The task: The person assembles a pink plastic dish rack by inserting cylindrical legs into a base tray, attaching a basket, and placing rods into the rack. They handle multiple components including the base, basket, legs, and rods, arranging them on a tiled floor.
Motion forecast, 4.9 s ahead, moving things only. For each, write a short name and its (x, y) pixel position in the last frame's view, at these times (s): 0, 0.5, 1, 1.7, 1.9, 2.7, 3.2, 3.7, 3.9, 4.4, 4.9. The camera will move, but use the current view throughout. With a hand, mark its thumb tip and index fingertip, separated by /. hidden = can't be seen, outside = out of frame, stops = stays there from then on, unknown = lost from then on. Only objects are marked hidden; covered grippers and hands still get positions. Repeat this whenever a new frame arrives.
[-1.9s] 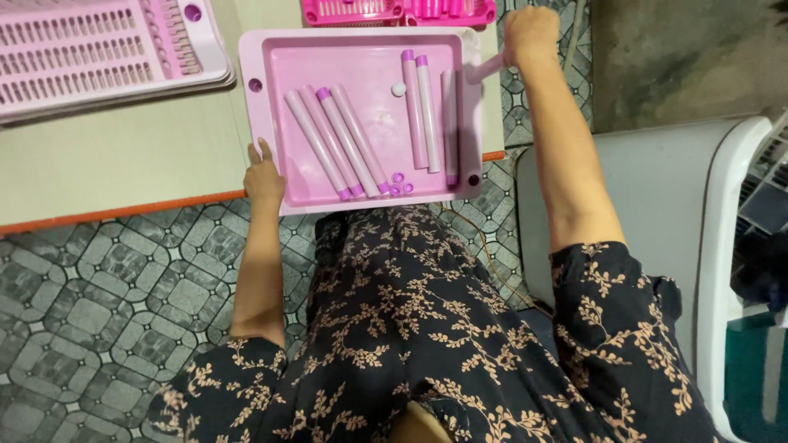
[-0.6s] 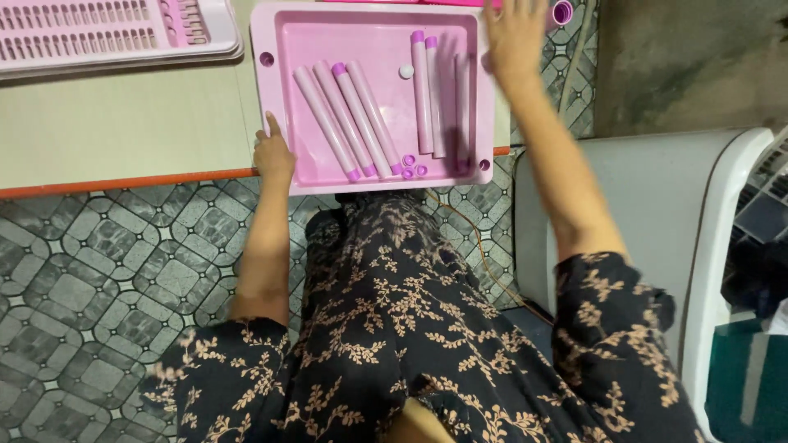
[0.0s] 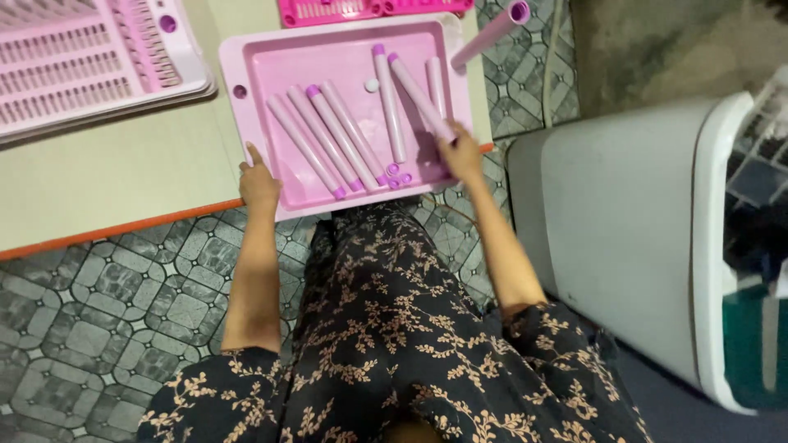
pink tube leg with purple end: (421, 98) (520, 148) (510, 152) (503, 156) (501, 154) (497, 156) (497, 160) (490, 161) (490, 169) (501, 168) (497, 160)
left hand: (276, 182)/(244, 143) (283, 178)/(242, 134) (278, 180)/(237, 136) (282, 187)/(242, 145) (283, 185)/(242, 143) (288, 186)/(249, 145) (281, 190)/(241, 150) (281, 181)/(242, 156) (280, 181)/(240, 157) (272, 176)/(232, 156) (278, 178)/(235, 153)
right hand: (439, 137)/(448, 118) (540, 136)/(545, 137) (521, 158)/(522, 142) (509, 160)/(525, 147) (507, 155)/(526, 146) (516, 157)/(518, 152) (519, 161)/(519, 161) (513, 162)/(510, 152) (504, 171)/(503, 156) (505, 148)/(511, 158) (484, 154)/(495, 153)

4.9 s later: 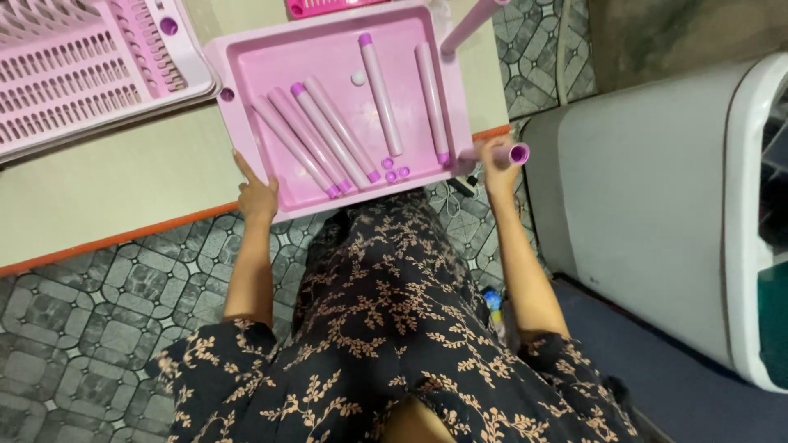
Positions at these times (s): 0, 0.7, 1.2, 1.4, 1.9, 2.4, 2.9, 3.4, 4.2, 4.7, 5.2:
light pink base tray: (340, 108) (341, 109) (341, 109) (341, 109) (341, 109) (341, 109) (341, 109) (343, 125) (343, 106) (316, 89) (322, 81)
pink tube leg with purple end: (492, 154) (482, 114) (482, 114) (482, 114) (482, 114) (482, 114) (482, 114) (482, 114) (482, 114) (482, 114) (479, 103)
hot pink basket with small rings: (332, 6) (332, 6) outside outside outside outside (232, 4) stops
hot pink basket with short rods: (434, 4) (434, 4) outside outside outside outside outside outside outside outside outside
left hand: (274, 177)/(230, 153) (311, 41)/(293, 24) outside/(273, 5) outside outside outside outside (256, 145)/(228, 143) (255, 120)/(227, 121) (230, 109)/(197, 114) (267, 161)/(217, 126)
right hand: (479, 147)/(490, 146) (473, 5)/outside outside outside outside outside outside outside outside outside (489, 126)/(487, 95)

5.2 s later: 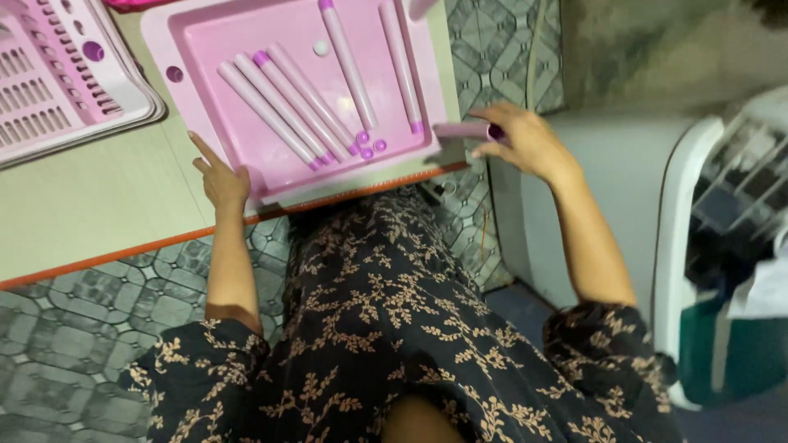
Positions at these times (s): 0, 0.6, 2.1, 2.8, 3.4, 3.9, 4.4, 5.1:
light pink base tray: (302, 89) (313, 99) (215, 154) stops
pink tube leg with purple end: (468, 130) (462, 129) (343, 228) stops
pink tube leg with purple end: (348, 64) (348, 64) (132, 116) (90, 121) (26, 107) outside outside outside
pink tube leg with purple end: (268, 116) (268, 116) (268, 116) (268, 116) (268, 116) (268, 116) (268, 116) (262, 141)
left hand: (243, 173)/(186, 137) (262, 173)/(202, 139) (185, 97)/(166, 81) (156, 105)/(152, 101) (116, 61)/(111, 68) (133, 79)/(94, 49) (115, 65)/(94, 40) (274, 145)/(238, 130)
right hand: (479, 151)/(477, 118) (480, 124)/(485, 116) (329, 135)/(326, 106) (386, 201)/(382, 177) (393, 196)/(375, 170) (394, 189)/(374, 170) (393, 187)/(374, 168) (395, 195)/(368, 162)

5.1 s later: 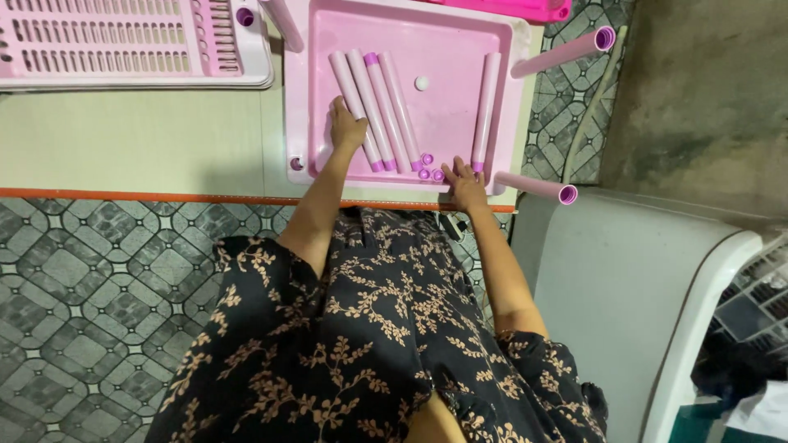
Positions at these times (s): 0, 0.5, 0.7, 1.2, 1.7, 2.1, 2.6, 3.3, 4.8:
pink tube leg with purple end: (356, 111) (348, 109) (244, 139) (257, 150) (268, 162) (265, 158) (270, 164) (302, 122) (302, 122)
bunch of three pink tubes: (388, 112) (388, 112) (388, 112) (388, 112) (388, 112) (388, 112) (388, 112) (388, 112) (369, 56)
light pink slotted dish rack tier: (123, 37) (123, 37) (123, 37) (123, 37) (123, 37) (123, 37) (123, 37) (123, 37) outside
left hand: (367, 119)/(339, 94) (365, 120)/(362, 109) (282, 142)/(274, 131) (292, 152)/(287, 148) (301, 144)/(283, 144) (294, 138)/(295, 127) (298, 140)/(294, 123) (285, 167)/(281, 149) (184, 72)/(178, 68)
right hand: (455, 201)/(442, 163) (450, 188)/(440, 159) (448, 185)/(439, 159) (449, 188)/(444, 155) (449, 185)/(444, 154) (455, 182)/(446, 154) (450, 189)/(444, 158) (417, 98)/(457, 55) (395, 107)/(397, 94)

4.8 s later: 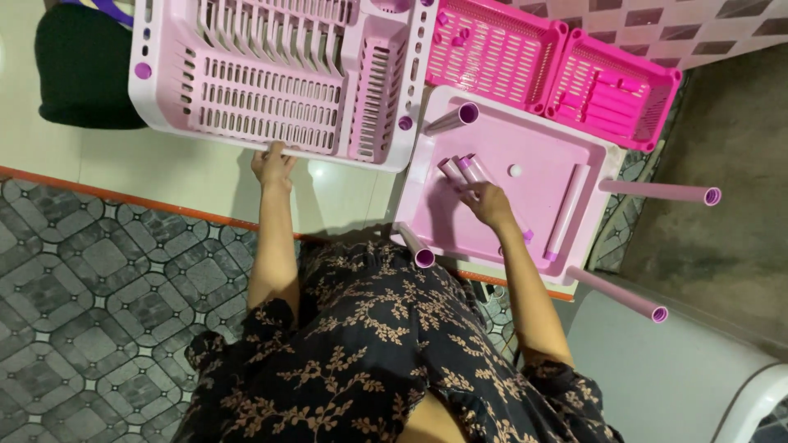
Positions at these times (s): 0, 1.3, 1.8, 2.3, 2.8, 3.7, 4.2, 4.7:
bunch of three pink tubes: (474, 182) (492, 166) stops
light pink slotted dish rack tier: (281, 62) (256, 56) outside (163, 13) (215, 81) (191, 53) (173, 70) (218, 63)
light pink slotted dish rack tier: (281, 69) (305, 69) (301, 54) (285, 98) (281, 106) (280, 106) (286, 111) (283, 124)
left hand: (281, 142)/(276, 137) (191, 107)/(152, 101) (178, 116)/(153, 116) (137, 143)/(150, 151) (163, 85)/(142, 91) (113, 92)/(129, 102) (77, 60)/(104, 51) (166, 145)/(167, 151)
right hand: (459, 197)/(462, 185) (410, 133)/(430, 108) (415, 133)/(434, 106) (405, 151)/(420, 119) (408, 129)/(423, 116) (408, 97)/(413, 71) (413, 102)/(414, 77) (404, 96)/(416, 63)

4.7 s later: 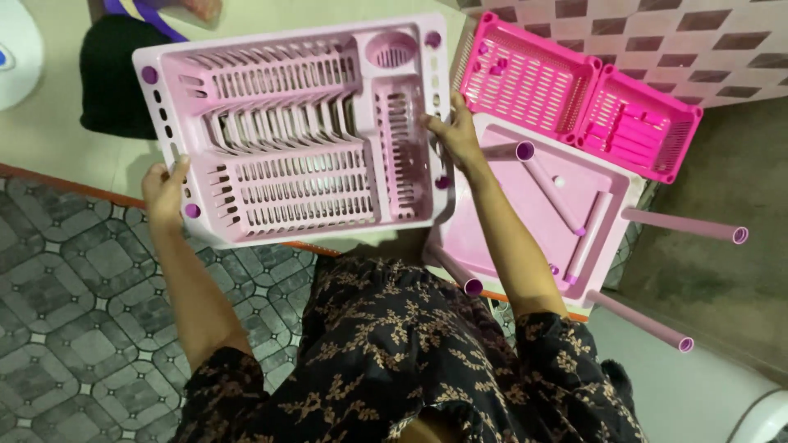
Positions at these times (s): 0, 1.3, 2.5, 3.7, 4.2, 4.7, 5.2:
light pink slotted dish rack tier: (302, 133) (287, 103) (269, 96) (252, 132) (242, 128) (233, 122) (234, 111)
light pink slotted dish rack tier: (302, 140) (291, 112) (277, 106) (256, 142) (249, 138) (240, 133) (257, 144)
left hand: (181, 155)/(181, 160) (136, 158)/(164, 151) (164, 151)/(146, 133) (164, 177)/(139, 156) (132, 170)/(115, 154) (134, 181)/(101, 155) (101, 163)/(81, 141)
right hand: (425, 120)/(439, 88) (419, 125)/(437, 91) (155, 177)/(170, 126) (382, 113)/(408, 78) (388, 97)/(402, 64) (373, 37)/(378, 52) (368, 29)/outside

